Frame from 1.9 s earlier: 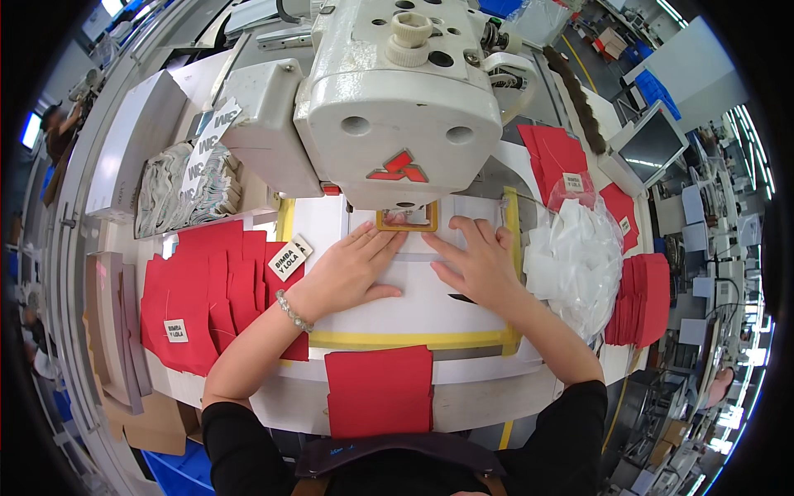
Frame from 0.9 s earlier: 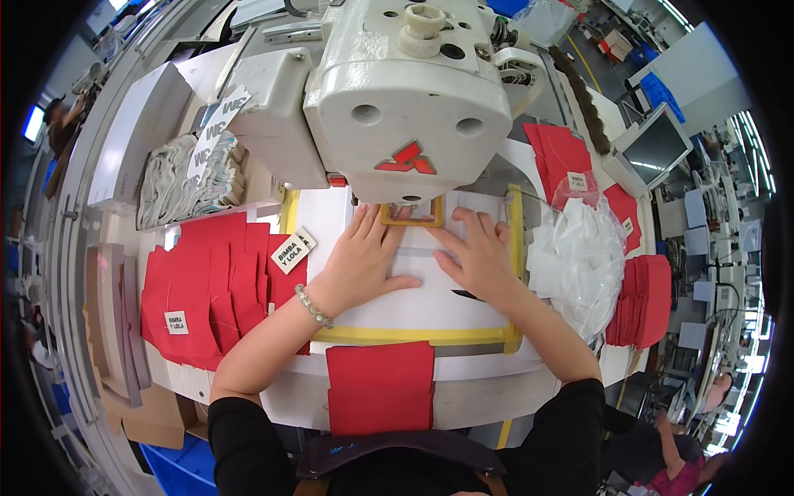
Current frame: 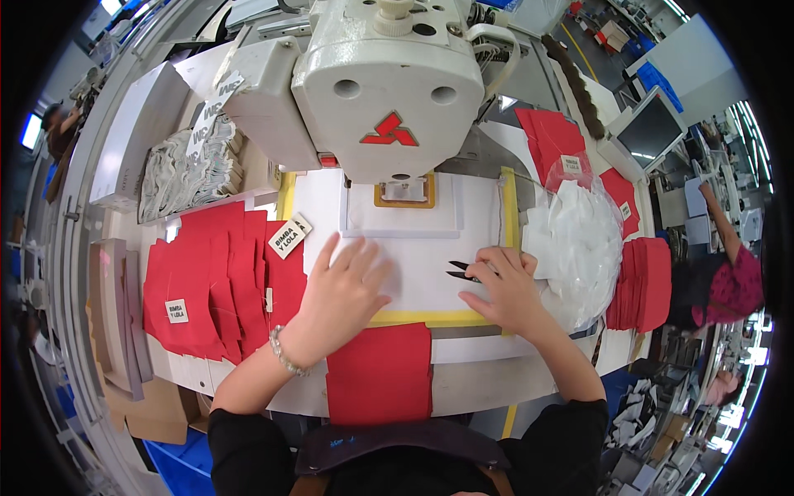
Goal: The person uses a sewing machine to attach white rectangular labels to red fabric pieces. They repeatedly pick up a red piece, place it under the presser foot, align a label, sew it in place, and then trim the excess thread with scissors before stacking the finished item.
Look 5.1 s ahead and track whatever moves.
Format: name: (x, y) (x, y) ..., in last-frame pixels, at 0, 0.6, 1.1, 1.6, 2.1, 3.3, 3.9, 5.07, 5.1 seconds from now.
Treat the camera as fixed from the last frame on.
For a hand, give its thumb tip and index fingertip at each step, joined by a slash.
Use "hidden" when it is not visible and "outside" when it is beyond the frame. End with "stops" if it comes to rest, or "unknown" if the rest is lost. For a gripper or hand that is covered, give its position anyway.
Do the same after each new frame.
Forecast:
red fabric piece: (381, 373) (385, 376) (388, 377) (399, 376) (427, 300) (403, 199) (401, 201) (400, 210) (400, 210)
green and black thread snips: (469, 272) (485, 254) (490, 255) (498, 260) stops
left hand: (386, 304)/(388, 264) (388, 347)/(387, 347) (381, 356)/(386, 354) (387, 366)/(399, 365) (429, 301)/(452, 274) (362, 230)/(368, 212) (364, 249)/(350, 219) (351, 247)/(347, 236) (352, 247)/(346, 236)
right hand: (467, 292)/(472, 276) (492, 299)/(486, 289) (489, 286)/(488, 264) (457, 353)/(453, 342) (453, 328)/(447, 283) (457, 248)/(442, 219) (445, 251)/(436, 225) (467, 244)/(454, 230) (467, 244)/(453, 230)

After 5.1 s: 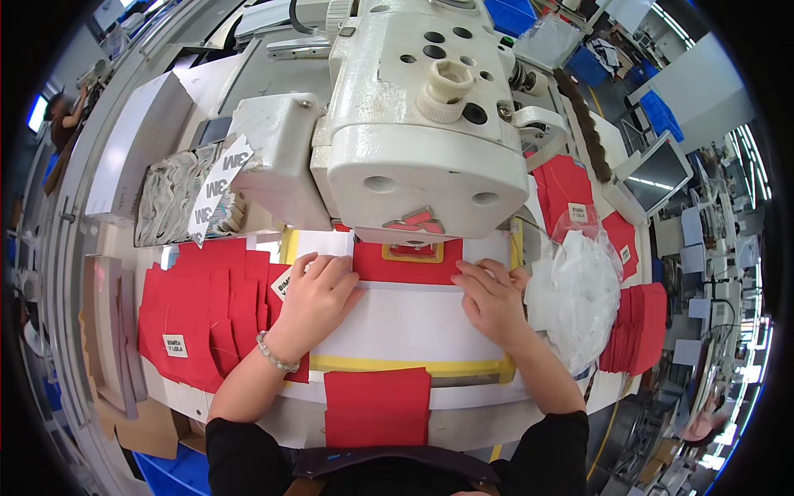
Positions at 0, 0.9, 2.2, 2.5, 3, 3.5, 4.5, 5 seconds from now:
white BIMBA Y LOLA label: (282, 285) (282, 285) (301, 277) (293, 277) (386, 317) (410, 252) stops
left hand: (357, 292)/(352, 281) (360, 292)/(365, 274) (308, 294)/(303, 264) (288, 291)/(285, 283) (366, 312)/(366, 312) (398, 291)/(406, 264) (409, 295)/(406, 253) (406, 294)/(407, 252)
right hand: (471, 293)/(458, 279) (459, 284)/(458, 257) (462, 274)/(458, 249) (461, 274)/(458, 251) (401, 332)/(397, 303) (424, 264)/(418, 256) (428, 266)/(425, 247) (426, 264)/(425, 246)

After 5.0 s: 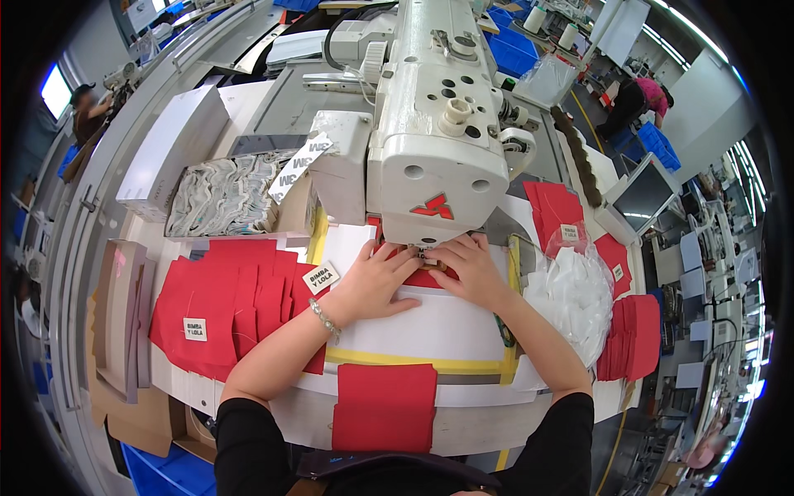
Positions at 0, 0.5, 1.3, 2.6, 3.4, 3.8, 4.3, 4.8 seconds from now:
left hand: (416, 302)/(418, 264) (406, 298)/(406, 265) (400, 281)/(389, 248) (395, 279)/(392, 252) (394, 278)/(392, 251) (390, 279)/(389, 254) (382, 269)/(386, 246) (379, 264)/(383, 245)
right hand: (434, 276)/(434, 260) (429, 279)/(418, 261) (432, 277)/(416, 262) (437, 268)/(422, 258) (440, 273)/(424, 261) (435, 275)/(420, 261) (431, 264)/(417, 254) (435, 267)/(422, 250)

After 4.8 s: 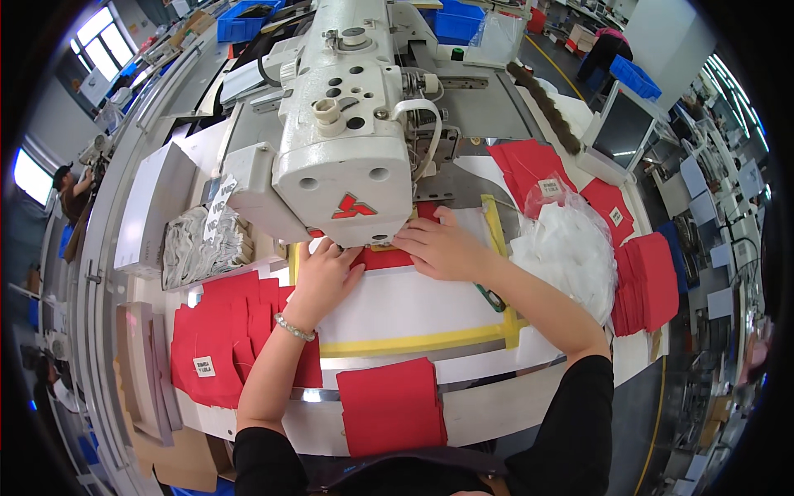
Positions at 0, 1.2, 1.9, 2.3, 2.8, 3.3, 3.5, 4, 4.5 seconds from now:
red fabric piece: (383, 250) (379, 265) (385, 274) (384, 274) (382, 276) (382, 276) (382, 276) (382, 276) (381, 266)
left hand: (358, 268)/(358, 248) (356, 275)/(368, 261) (367, 274)/(382, 261) (364, 274)/(367, 263) (359, 279)/(367, 261) (360, 276)/(372, 261) (361, 273)/(374, 261) (359, 276)/(373, 262) (357, 269)/(368, 254)
right hand: (416, 257)/(398, 243) (422, 269)/(411, 261) (420, 286)/(409, 272) (420, 285)/(407, 272) (417, 288)/(403, 273) (416, 290)/(402, 273) (415, 290)/(401, 273) (415, 289)/(401, 272) (416, 275)/(405, 261)

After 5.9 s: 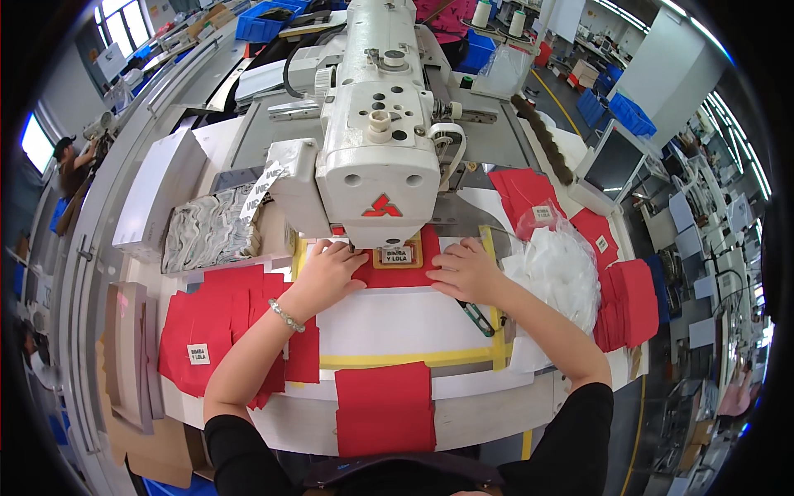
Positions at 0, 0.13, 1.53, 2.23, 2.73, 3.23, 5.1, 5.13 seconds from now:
red fabric piece: (397, 262) (397, 262) (397, 269) (398, 290) (399, 289) (376, 352) (352, 358) (351, 358)
white BIMBA Y LOLA label: (397, 255) (397, 255) (399, 273) (399, 302) (405, 298) (391, 355) (367, 373) (366, 373)
green and black thread snips: (476, 317) (476, 317) (476, 317) (472, 304) (480, 294) (422, 297) (452, 299) (451, 299)
left hand: (361, 284)/(366, 257) (362, 285)/(361, 264) (369, 307)/(367, 307) (361, 339)/(374, 324) (374, 333)/(380, 324) (397, 410)/(410, 399) (335, 419)/(343, 413) (335, 418)/(343, 413)
right hand: (436, 285)/(435, 277) (440, 283)/(437, 279) (447, 301)/(441, 296) (472, 316)/(482, 313) (480, 289)/(468, 292) (437, 301)/(417, 285) (460, 308)/(448, 285) (460, 309)/(447, 285)

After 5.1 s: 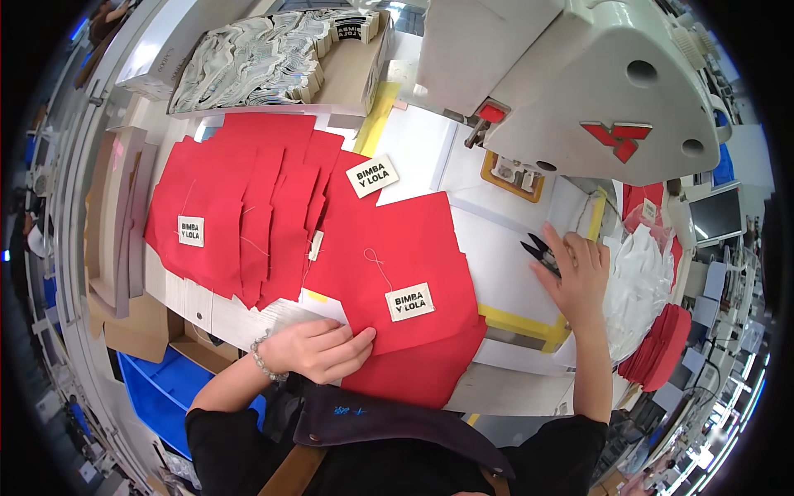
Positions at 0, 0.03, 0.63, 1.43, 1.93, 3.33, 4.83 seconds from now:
red fabric piece: (395, 273) (394, 272) (396, 273) (416, 311) (413, 310) (406, 334) (424, 347)
white BIMBA Y LOLA label: (409, 301) (409, 301) (410, 302) (409, 335) (407, 332) (398, 353) (407, 362)
left hand: (349, 343)/(362, 340) (349, 343)/(362, 340) (354, 343)/(365, 338) (357, 350)/(378, 344) (360, 348)/(380, 342) (378, 380)/(384, 365) (591, 269)/(592, 262)
right hand: (537, 263)/(542, 234) (537, 264)/(541, 234) (484, 292)/(452, 287) (436, 372)/(429, 344) (447, 359)/(417, 349) (586, 325)/(592, 321) (586, 342)/(588, 348)

